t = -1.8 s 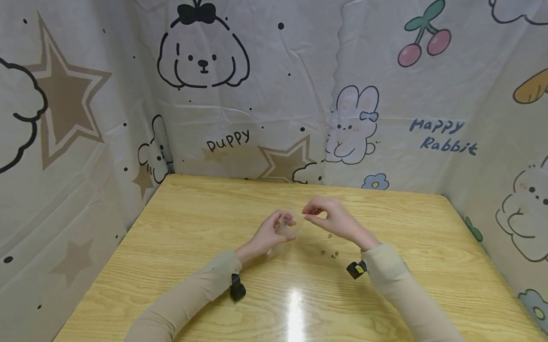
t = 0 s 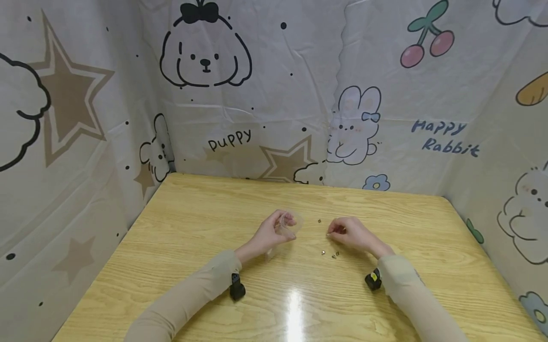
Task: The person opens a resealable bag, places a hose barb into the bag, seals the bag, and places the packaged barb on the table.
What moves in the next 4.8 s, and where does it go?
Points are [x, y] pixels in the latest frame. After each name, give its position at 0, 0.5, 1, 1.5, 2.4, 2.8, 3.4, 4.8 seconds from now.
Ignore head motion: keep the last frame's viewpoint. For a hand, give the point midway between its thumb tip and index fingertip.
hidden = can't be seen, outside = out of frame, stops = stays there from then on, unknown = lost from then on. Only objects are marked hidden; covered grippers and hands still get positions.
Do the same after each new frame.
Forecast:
small metal hose barb: [328, 236] [320, 224] [303, 218] hidden hidden hidden hidden hidden
small metal hose barb: [337, 254] [337, 254] [337, 254] [337, 254] [337, 254] [337, 254] [337, 253] [307, 218]
right hand: [327, 233] [319, 223] [302, 216] [304, 215] [330, 239] [334, 247] [334, 250] [306, 216]

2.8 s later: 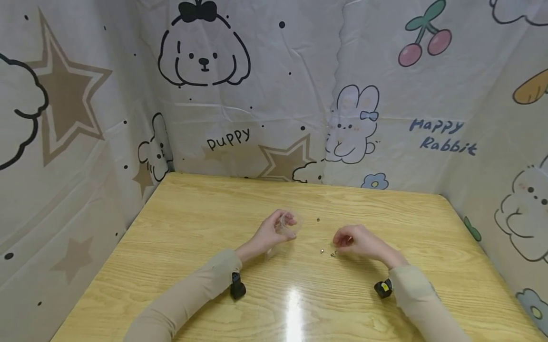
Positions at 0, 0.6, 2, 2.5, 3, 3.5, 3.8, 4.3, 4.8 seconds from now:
small metal hose barb: [336, 252] [336, 251] [306, 216] [293, 214] hidden hidden hidden hidden hidden
right hand: [333, 246] [333, 249] [305, 215] [295, 212] [309, 207] [317, 212] [318, 215] [317, 219] [318, 220]

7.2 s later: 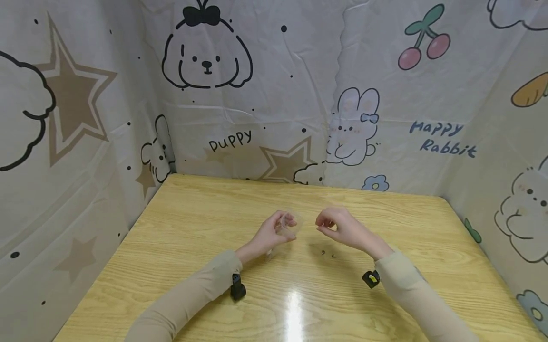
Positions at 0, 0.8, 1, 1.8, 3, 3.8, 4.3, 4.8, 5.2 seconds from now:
small metal hose barb: [333, 256] [333, 256] [333, 255] [329, 251] [300, 212] hidden hidden hidden hidden
right hand: [315, 227] [331, 252] [331, 253] [329, 248] [299, 211] [322, 234] [322, 247] stops

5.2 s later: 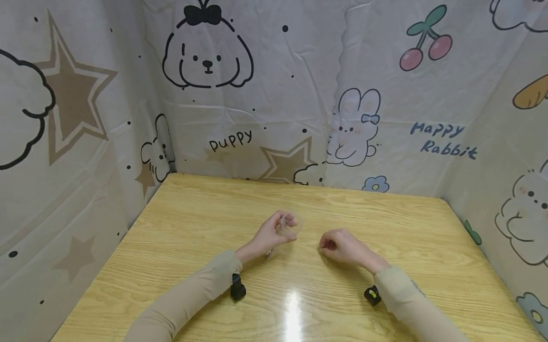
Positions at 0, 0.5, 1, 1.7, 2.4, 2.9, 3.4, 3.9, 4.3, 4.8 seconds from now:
clear resealable plastic bag: [284, 234] [285, 234] [285, 235] [285, 234] [286, 234] [287, 233] [295, 234] [298, 235] stops
small metal hose barb: [320, 250] [317, 224] [304, 216] [298, 215] hidden hidden hidden hidden hidden hidden
left hand: [294, 225] [295, 226] [295, 226] [294, 225] [295, 225] [296, 224] [297, 222] [294, 215] [291, 212] [289, 211]
right hand: [320, 247] [315, 223] [302, 214] [298, 213] [302, 218] [303, 217] [306, 210] [304, 208] [301, 207] [304, 212]

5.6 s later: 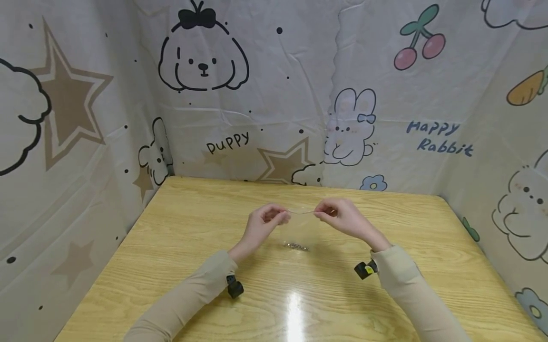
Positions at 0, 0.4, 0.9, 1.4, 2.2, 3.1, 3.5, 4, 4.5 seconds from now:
left hand: [286, 212] [285, 211] [283, 210] [285, 210] [289, 212] [293, 212] stops
right hand: [314, 214] [316, 213] [318, 214] [313, 213] [308, 213] [301, 215] stops

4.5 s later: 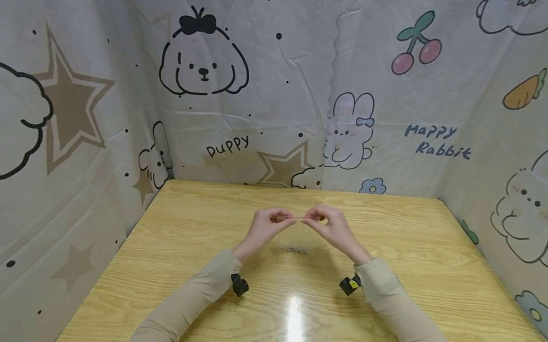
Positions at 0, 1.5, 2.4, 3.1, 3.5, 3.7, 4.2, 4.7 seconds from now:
clear resealable plastic bag: [295, 236] [296, 233] [296, 232] [296, 243] [295, 247] [297, 245] stops
left hand: [294, 218] [283, 214] [281, 212] [277, 220] [277, 221] [281, 218] stops
right hand: [303, 219] [313, 215] [305, 247] [308, 262] [310, 267] [311, 266] [311, 262] [312, 260]

